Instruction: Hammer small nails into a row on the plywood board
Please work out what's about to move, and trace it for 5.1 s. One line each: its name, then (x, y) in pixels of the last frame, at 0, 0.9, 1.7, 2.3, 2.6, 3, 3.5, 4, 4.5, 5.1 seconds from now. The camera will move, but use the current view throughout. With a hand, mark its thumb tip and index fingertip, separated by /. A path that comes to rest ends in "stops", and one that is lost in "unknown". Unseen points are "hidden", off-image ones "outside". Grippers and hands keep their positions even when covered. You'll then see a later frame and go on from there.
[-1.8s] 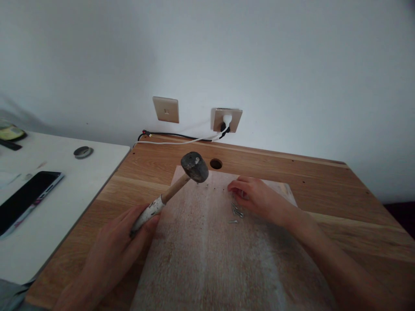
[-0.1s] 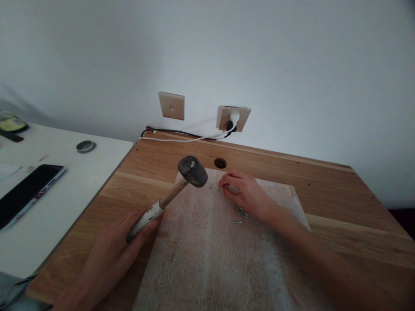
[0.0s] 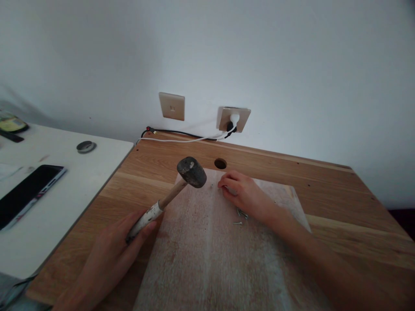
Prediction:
mallet with wooden handle: (171, 194) (196, 192) (185, 190) (186, 190) (188, 190) (190, 192) (212, 200) (207, 196) (198, 191) (218, 193)
small metal nail: hidden hidden hidden (238, 206) (230, 187) (227, 189) (229, 189) (232, 190) stops
left hand: (155, 221)/(155, 216) (175, 218)/(172, 216) (171, 217)/(167, 217) (172, 218)/(169, 217) (172, 219)/(170, 216) (174, 219)/(173, 219) (187, 223)/(185, 216) (185, 222)/(183, 212) (182, 219)/(177, 213) (196, 217)/(193, 210)
right hand: (224, 188)/(218, 192) (227, 189)/(225, 176) (251, 212)/(236, 211) (249, 205)/(238, 205) (237, 187)/(230, 188) (231, 190)/(225, 189) (245, 194)/(240, 190) (242, 215)/(236, 219) (244, 191)/(239, 192) (240, 193)/(243, 194)

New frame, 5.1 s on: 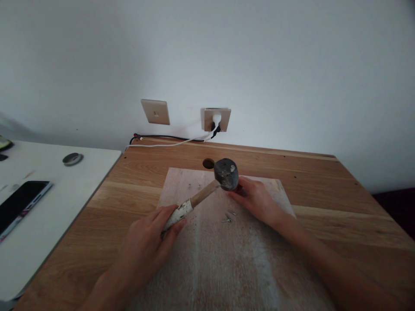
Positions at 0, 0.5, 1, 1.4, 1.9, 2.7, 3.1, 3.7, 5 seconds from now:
mallet with wooden handle: (204, 194) (207, 194) (196, 192) (194, 192) (192, 191) (220, 191) (221, 193) (209, 192) (230, 193)
small metal nail: hidden hidden hidden hidden (239, 205) (246, 195) hidden hidden hidden
left hand: (181, 220)/(181, 213) (186, 218)/(184, 212) (180, 218)/(177, 210) (178, 219)/(175, 212) (176, 219)/(173, 213) (196, 215)/(194, 207) (197, 214)/(195, 207) (189, 215)/(187, 209) (207, 213)/(204, 205)
right hand: (228, 191)/(230, 192) (244, 210)/(231, 210) (250, 217)/(239, 216) (247, 205)/(244, 208) (248, 205)/(240, 206) (246, 192)/(246, 184) (260, 205)/(250, 203) (249, 208)/(239, 208) (260, 220)/(246, 217)

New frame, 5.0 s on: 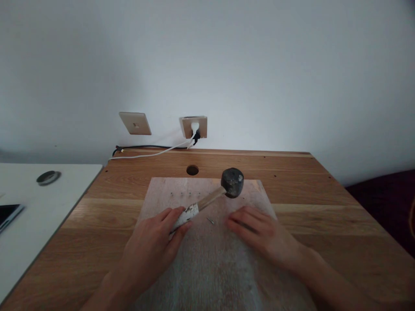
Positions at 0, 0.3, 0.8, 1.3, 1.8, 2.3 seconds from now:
mallet with wooden handle: (210, 199) (196, 197) (193, 198) (198, 196) (210, 198) (229, 203)
small metal nail: (211, 221) (220, 214) (233, 203) (244, 194) (243, 198) hidden
left hand: (187, 222)/(186, 214) (177, 221)/(176, 212) (173, 223)/(172, 214) (179, 223)/(179, 216) (189, 222)/(189, 218) (205, 222)/(204, 218)
right hand: (237, 224)/(226, 222) (216, 231)/(212, 226) (223, 223)/(223, 227) (250, 194)/(245, 194) (247, 197)/(245, 200) (259, 200)/(258, 184)

